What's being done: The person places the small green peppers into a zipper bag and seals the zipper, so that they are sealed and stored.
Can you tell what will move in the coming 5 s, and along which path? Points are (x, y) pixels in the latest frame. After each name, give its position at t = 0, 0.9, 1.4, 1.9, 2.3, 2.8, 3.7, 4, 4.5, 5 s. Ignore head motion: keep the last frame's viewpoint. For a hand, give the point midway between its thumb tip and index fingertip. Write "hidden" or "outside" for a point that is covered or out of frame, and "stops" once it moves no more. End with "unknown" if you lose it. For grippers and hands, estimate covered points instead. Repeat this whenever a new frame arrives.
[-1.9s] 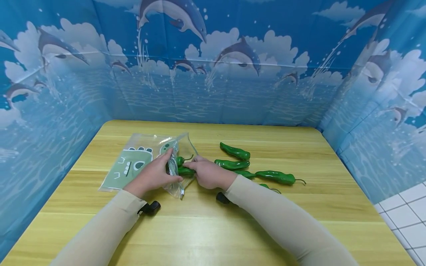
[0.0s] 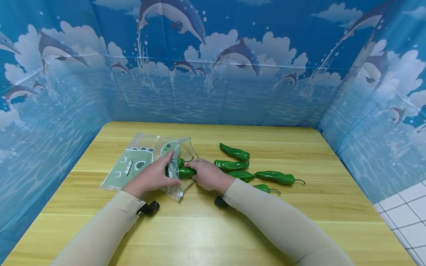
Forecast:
plump green pepper: (260, 189) (260, 189) (260, 189) (260, 189) (260, 189) (260, 189) (250, 195) stops
right hand: (195, 171) (195, 172) (196, 173) (194, 174) (194, 172) (217, 151) (241, 147) (242, 148) (243, 150) (243, 153)

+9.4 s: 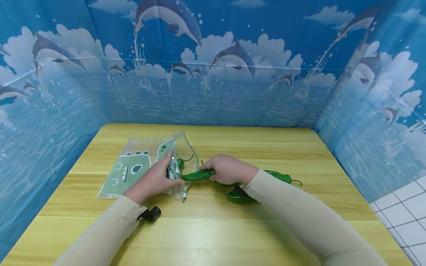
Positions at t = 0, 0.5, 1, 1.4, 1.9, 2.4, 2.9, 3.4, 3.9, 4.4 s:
small curved green pepper: (200, 175) (196, 177) (194, 177) (193, 176) (191, 175) (190, 174) (189, 175) (188, 176) stops
right hand: (210, 175) (207, 176) (205, 176) (203, 176) (201, 174) (200, 171) (200, 173) (200, 173) (200, 174) (196, 174)

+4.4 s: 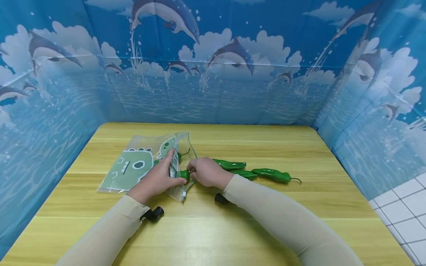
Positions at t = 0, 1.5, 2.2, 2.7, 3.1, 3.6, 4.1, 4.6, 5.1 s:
small green pepper with thin stem: (229, 166) (229, 166) (229, 166) (229, 166) (229, 166) (224, 164) (223, 162) (221, 163) (219, 161)
right hand: (195, 173) (192, 172) (217, 151) (229, 154) (233, 160) (234, 164) stops

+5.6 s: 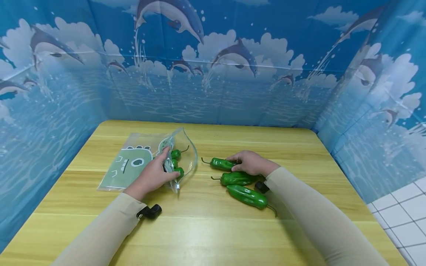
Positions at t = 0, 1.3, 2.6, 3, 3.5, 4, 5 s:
small green pepper with thin stem: (226, 165) (226, 155) (200, 158) (199, 159) (194, 159) (192, 156) (189, 157)
small green pepper with curved stem: (176, 155) (178, 155) (178, 155) (178, 155) (178, 155) (178, 152) (165, 151)
left hand: (181, 158) (183, 160) (185, 161) (185, 161) stops
right hand: (235, 164) (236, 155) (210, 159) (208, 159) (207, 158) (207, 154) (203, 155)

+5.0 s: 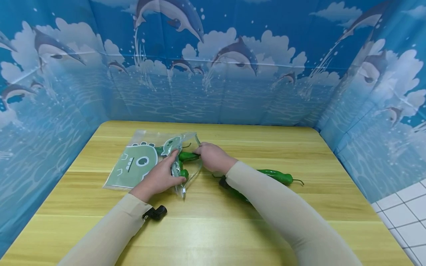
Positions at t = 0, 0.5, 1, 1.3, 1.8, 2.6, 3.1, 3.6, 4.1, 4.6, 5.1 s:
right hand: (204, 154) (201, 157) (199, 156) (200, 157) (200, 155) (199, 156) (195, 159) (196, 156) (218, 150) (247, 154) (264, 164)

